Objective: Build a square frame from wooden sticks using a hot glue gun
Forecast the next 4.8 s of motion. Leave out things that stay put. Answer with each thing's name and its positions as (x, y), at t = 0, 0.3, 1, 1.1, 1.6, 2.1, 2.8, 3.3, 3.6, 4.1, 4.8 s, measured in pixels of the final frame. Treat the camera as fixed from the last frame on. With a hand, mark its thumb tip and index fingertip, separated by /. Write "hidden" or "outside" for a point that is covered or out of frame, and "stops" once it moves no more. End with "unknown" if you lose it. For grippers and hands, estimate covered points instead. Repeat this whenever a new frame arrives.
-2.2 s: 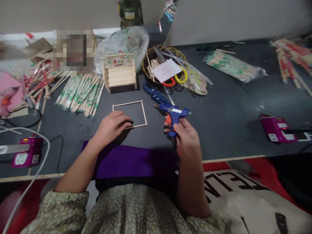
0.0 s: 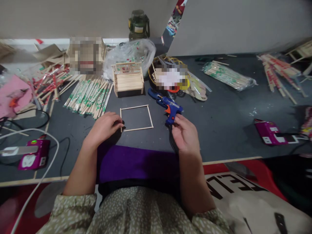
blue hot glue gun: (173, 111) (172, 111) (180, 82) stops
left hand: (123, 124)/(121, 126) (124, 124)/(121, 125) (124, 123)/(122, 125) (124, 123)/(122, 125) (123, 120)/(120, 124) (124, 121)/(120, 125) (121, 120)/(119, 124) (123, 120)/(121, 125) (123, 120)/(121, 124) (122, 118)/(119, 124) (119, 118)/(118, 123)
right hand: (173, 116)/(177, 115) (167, 120)/(178, 112) (177, 90)/(185, 85) (174, 89)/(182, 86) (176, 98)/(178, 96) (157, 112)/(155, 113) (158, 112)/(157, 114) (156, 113)/(155, 115) (159, 112)/(157, 114) (159, 112)/(158, 114) (155, 114)/(155, 117)

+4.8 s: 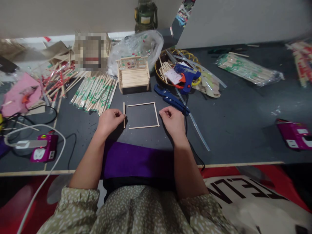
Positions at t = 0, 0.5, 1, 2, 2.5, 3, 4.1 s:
right hand: (161, 112)/(161, 114) (159, 112)/(160, 116) (153, 114)/(154, 117) (156, 111)/(157, 114) (135, 106)/(135, 107) (134, 105)/(134, 107) (136, 129)/(137, 129)

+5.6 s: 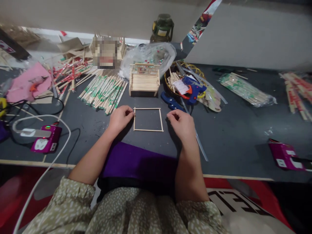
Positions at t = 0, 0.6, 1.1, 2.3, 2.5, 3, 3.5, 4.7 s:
left hand: (132, 113)/(132, 114) (133, 109)/(135, 107) stops
right hand: (168, 115)/(166, 117) (161, 116)/(161, 119) (160, 117)/(160, 120) (135, 131)/(136, 131) (135, 130)/(135, 130) (134, 131)/(135, 131) stops

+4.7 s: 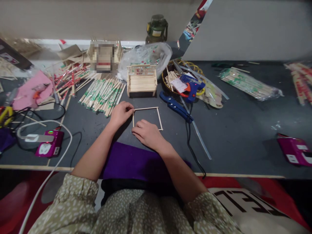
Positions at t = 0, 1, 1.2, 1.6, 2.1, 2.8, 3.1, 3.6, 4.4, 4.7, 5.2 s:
left hand: (133, 110)/(133, 110) (131, 109)/(133, 110) (131, 109)/(133, 110) (131, 109)/(133, 110) (131, 109)/(133, 110) (131, 109)/(133, 110) (131, 109)/(133, 110) (131, 109)/(133, 110) (119, 103)/(123, 103) (102, 106)/(102, 105) (101, 109)/(93, 104)
right hand: (133, 133)/(133, 134) (134, 132)/(132, 132) (134, 132)/(133, 132) (134, 132)/(133, 132) (135, 133)/(136, 133) (134, 133)/(135, 134) (134, 133)/(135, 133) (135, 132)/(135, 133) (171, 110)/(171, 113) (188, 106)/(184, 110) (197, 106)/(186, 110)

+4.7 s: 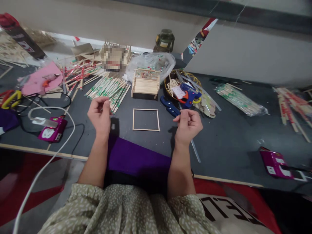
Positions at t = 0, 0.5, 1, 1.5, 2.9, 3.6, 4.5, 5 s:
blue hot glue gun: (191, 95) (191, 95) (191, 95) (191, 95) (192, 93) (198, 92) (195, 94) (195, 94)
short wooden stick: (134, 119) (134, 119) (134, 119) (134, 119) (134, 118) (134, 119) (134, 123) (133, 126)
left hand: (109, 100)/(109, 99) (107, 103)/(100, 98) (116, 108)/(114, 105) (160, 133)/(156, 118) (142, 124)/(141, 111) (143, 125)/(140, 114) (145, 129)/(144, 117) (155, 124)/(154, 112)
right hand: (185, 109)/(182, 113) (193, 110)/(183, 114) (191, 110)/(182, 114) (186, 110)/(179, 113) (188, 97)/(192, 103) (194, 96)/(193, 102) stops

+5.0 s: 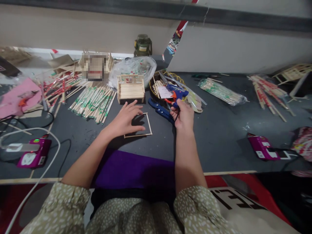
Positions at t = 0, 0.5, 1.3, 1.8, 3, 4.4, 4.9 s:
blue hot glue gun: (179, 94) (180, 96) (199, 104) (169, 111) (176, 107) (142, 118) (136, 119)
wooden stick frame: (137, 125) (137, 125) (137, 125) (138, 126) (143, 127) (140, 127) (140, 128)
short wooden stick: (124, 135) (124, 131) (123, 127) stops
left hand: (146, 129)/(143, 118) (167, 115)/(166, 101) (137, 108)/(135, 107) (147, 148)/(142, 133) (166, 132)/(154, 113) (156, 127)/(156, 116) (156, 128)/(155, 117)
right hand: (177, 97)/(177, 102) (179, 97)/(178, 102) (186, 117)/(190, 110) (159, 120)/(164, 115) (164, 115)/(171, 114) (140, 127)/(143, 120) (135, 127)/(136, 117)

